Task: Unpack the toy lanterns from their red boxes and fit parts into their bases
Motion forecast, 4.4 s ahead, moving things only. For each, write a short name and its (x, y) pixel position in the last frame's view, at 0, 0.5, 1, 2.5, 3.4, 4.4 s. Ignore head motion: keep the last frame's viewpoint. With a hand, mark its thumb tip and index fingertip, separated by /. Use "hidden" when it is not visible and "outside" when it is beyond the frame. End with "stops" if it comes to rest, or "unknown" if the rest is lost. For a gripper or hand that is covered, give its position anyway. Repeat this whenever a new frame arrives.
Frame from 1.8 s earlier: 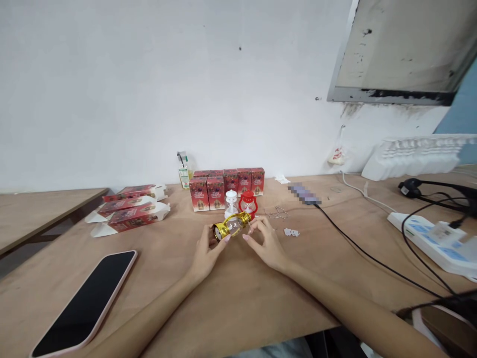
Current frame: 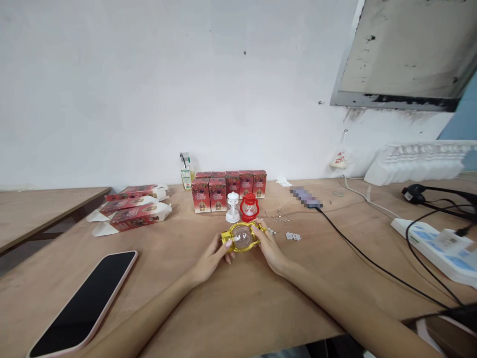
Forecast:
gold toy lantern: (241, 237) (240, 237) (238, 236) (236, 234) (222, 245) (231, 263)
left hand: (232, 240)/(232, 242) (230, 236)/(229, 241) (229, 234)/(227, 240) (226, 231)/(224, 238) (232, 251)/(221, 237) (245, 280)/(241, 252)

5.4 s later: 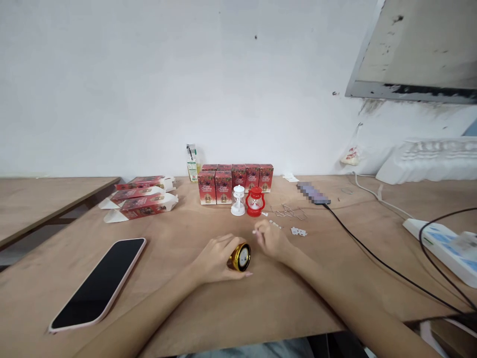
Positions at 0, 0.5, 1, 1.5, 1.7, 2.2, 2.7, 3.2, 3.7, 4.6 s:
gold toy lantern: (238, 257) (240, 262) (240, 261) (239, 257) (239, 257) (237, 256) (233, 246) (232, 245) (233, 246) (234, 249)
left hand: (251, 275)/(246, 249) (252, 280)/(247, 254) (252, 280)/(246, 253) (251, 275)/(244, 249) (251, 275)/(244, 249) (250, 274)/(243, 250) (241, 256)/(237, 241) (239, 254)/(234, 242) (241, 255)/(237, 239) (244, 259)/(237, 242)
right hand: (257, 231)/(256, 237) (271, 211)/(273, 216) (277, 210)/(271, 208) (278, 212)/(275, 209) (274, 214)/(270, 211) (273, 213)/(270, 212) (244, 246)/(242, 248) (243, 249)/(240, 244) (242, 250)/(241, 244) (246, 242)/(241, 246)

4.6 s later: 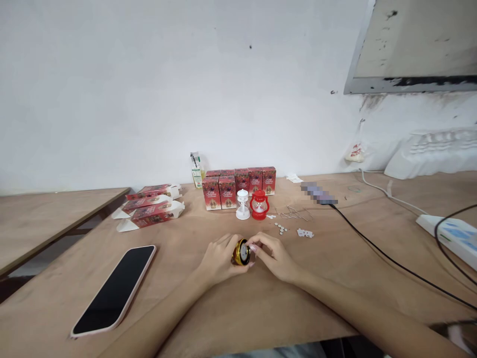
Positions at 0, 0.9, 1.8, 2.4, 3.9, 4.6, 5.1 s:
right hand: (251, 246)/(247, 249) (251, 241)/(247, 245) (248, 244)/(250, 245) (297, 220)/(296, 224) (279, 220)/(281, 224) (270, 223)/(271, 225) (248, 255)/(249, 254)

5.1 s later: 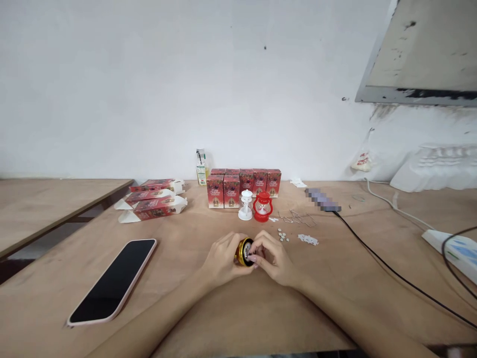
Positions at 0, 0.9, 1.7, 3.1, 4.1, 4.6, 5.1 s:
gold toy lantern: (244, 253) (244, 258) (243, 250) (232, 238) (245, 244) (247, 248) (248, 251)
left hand: (252, 262)/(248, 244) (256, 269)/(250, 250) (257, 262)/(247, 243) (248, 248)/(255, 233) (259, 259)/(249, 229) (261, 267)/(253, 233) (263, 268)/(257, 236)
right hand: (250, 257)/(251, 256) (249, 260)/(252, 261) (256, 244)/(256, 248) (256, 241)/(253, 248) (270, 228)/(269, 229) (257, 244)/(259, 238) (257, 250)/(261, 242)

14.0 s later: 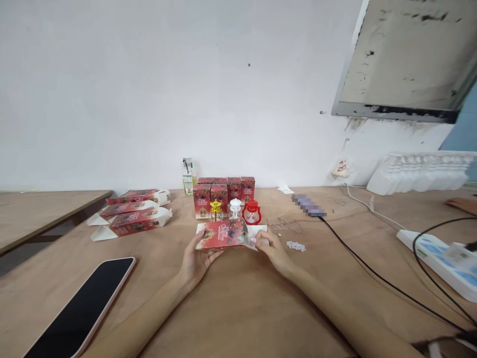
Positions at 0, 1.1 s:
red lantern box: (226, 235) (237, 245)
left hand: (207, 233)/(212, 232) (224, 245)/(222, 233)
right hand: (252, 238)/(255, 247) (257, 241)/(246, 235)

